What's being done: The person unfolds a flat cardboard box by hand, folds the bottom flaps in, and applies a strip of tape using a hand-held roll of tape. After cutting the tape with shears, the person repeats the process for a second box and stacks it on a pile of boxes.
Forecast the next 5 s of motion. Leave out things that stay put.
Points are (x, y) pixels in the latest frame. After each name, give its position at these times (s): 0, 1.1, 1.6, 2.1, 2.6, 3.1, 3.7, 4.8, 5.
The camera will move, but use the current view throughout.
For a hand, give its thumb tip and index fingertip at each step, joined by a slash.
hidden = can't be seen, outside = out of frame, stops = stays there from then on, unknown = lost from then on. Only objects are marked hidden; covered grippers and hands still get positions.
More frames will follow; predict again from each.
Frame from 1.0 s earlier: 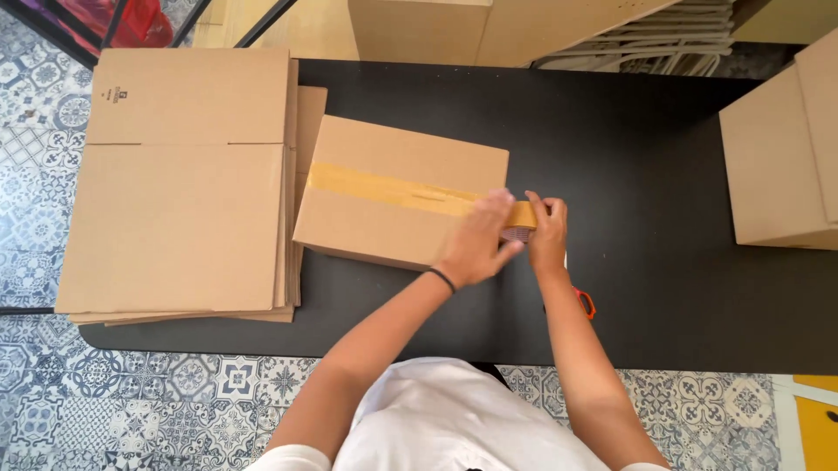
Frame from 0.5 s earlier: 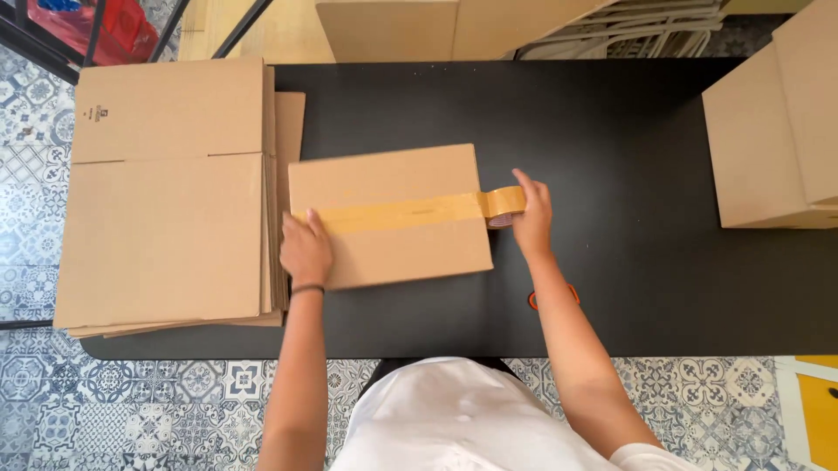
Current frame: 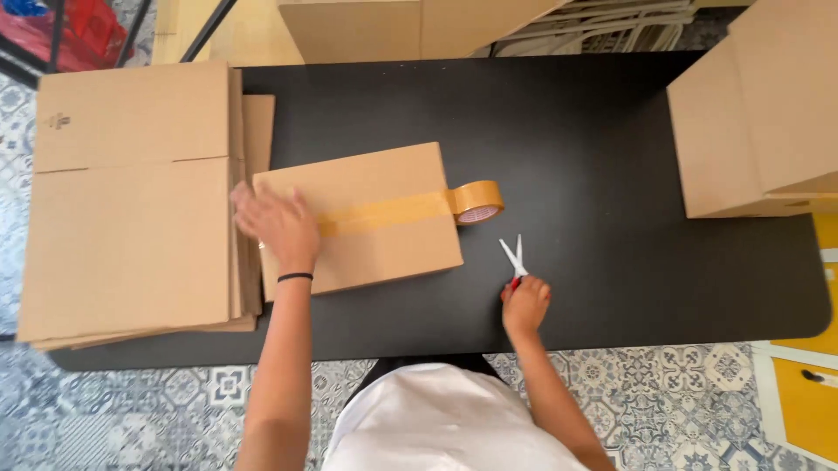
roll of brown packing tape: (478, 201) (478, 213) (486, 212) (484, 205) (487, 197) (489, 193) (496, 145) (194, 258) (208, 227)
red-handled scissors: (519, 270) (419, 271) (480, 243) (477, 249) (480, 228) (477, 230) (475, 234) (494, 263) (494, 263)
left hand: (293, 190)/(260, 183) (486, 209)/(488, 204) (486, 215)/(495, 204) (486, 192)/(484, 191) (486, 179)/(485, 181) (487, 176)/(486, 179) (486, 135)/(487, 139) (199, 263)/(188, 267) (217, 237)/(204, 237)
right hand: (508, 286)/(523, 281) (398, 292)/(423, 249) (450, 261)/(458, 238) (476, 260)/(471, 275) (478, 240)/(475, 255) (476, 246)/(477, 255) (472, 249)/(476, 258) (493, 229)/(500, 224) (410, 226)/(425, 186)

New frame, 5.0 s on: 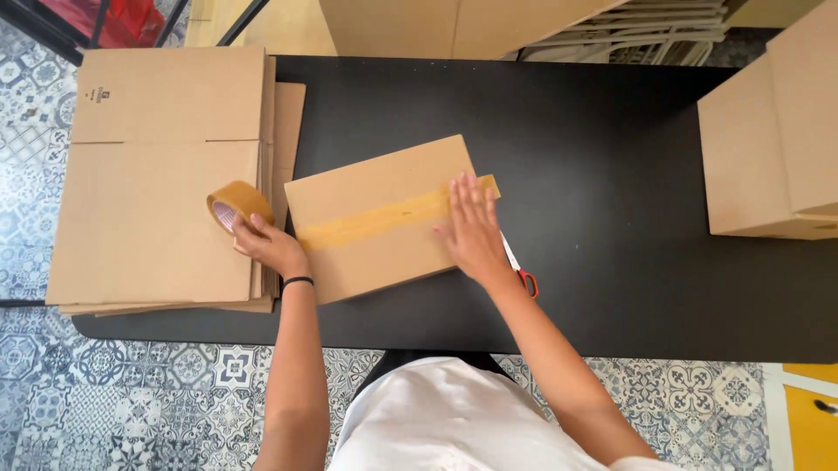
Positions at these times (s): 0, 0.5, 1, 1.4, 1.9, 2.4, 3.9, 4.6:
small taped cardboard box: (390, 218) (390, 218) (398, 212) (428, 227) (429, 209) (437, 217) (682, 191) (738, 135)
roll of brown packing tape: (240, 209) (268, 176) (275, 176) (274, 207) (325, 216) (319, 221) hidden hidden
left hand: (251, 220)/(238, 218) (279, 192)/(270, 184) (280, 191)/(274, 184) (280, 223)/(274, 218) (341, 238)/(338, 228) (323, 233)/(326, 214) (621, 158)/(585, 127) (682, 133)/(649, 107)
right hand: (442, 224)/(461, 184) (445, 201)/(478, 176) (470, 182)/(480, 200) (509, 228)/(514, 253) (511, 222)/(512, 250) (527, 237)/(511, 241) (675, 285)/(686, 279) (703, 206)/(718, 222)

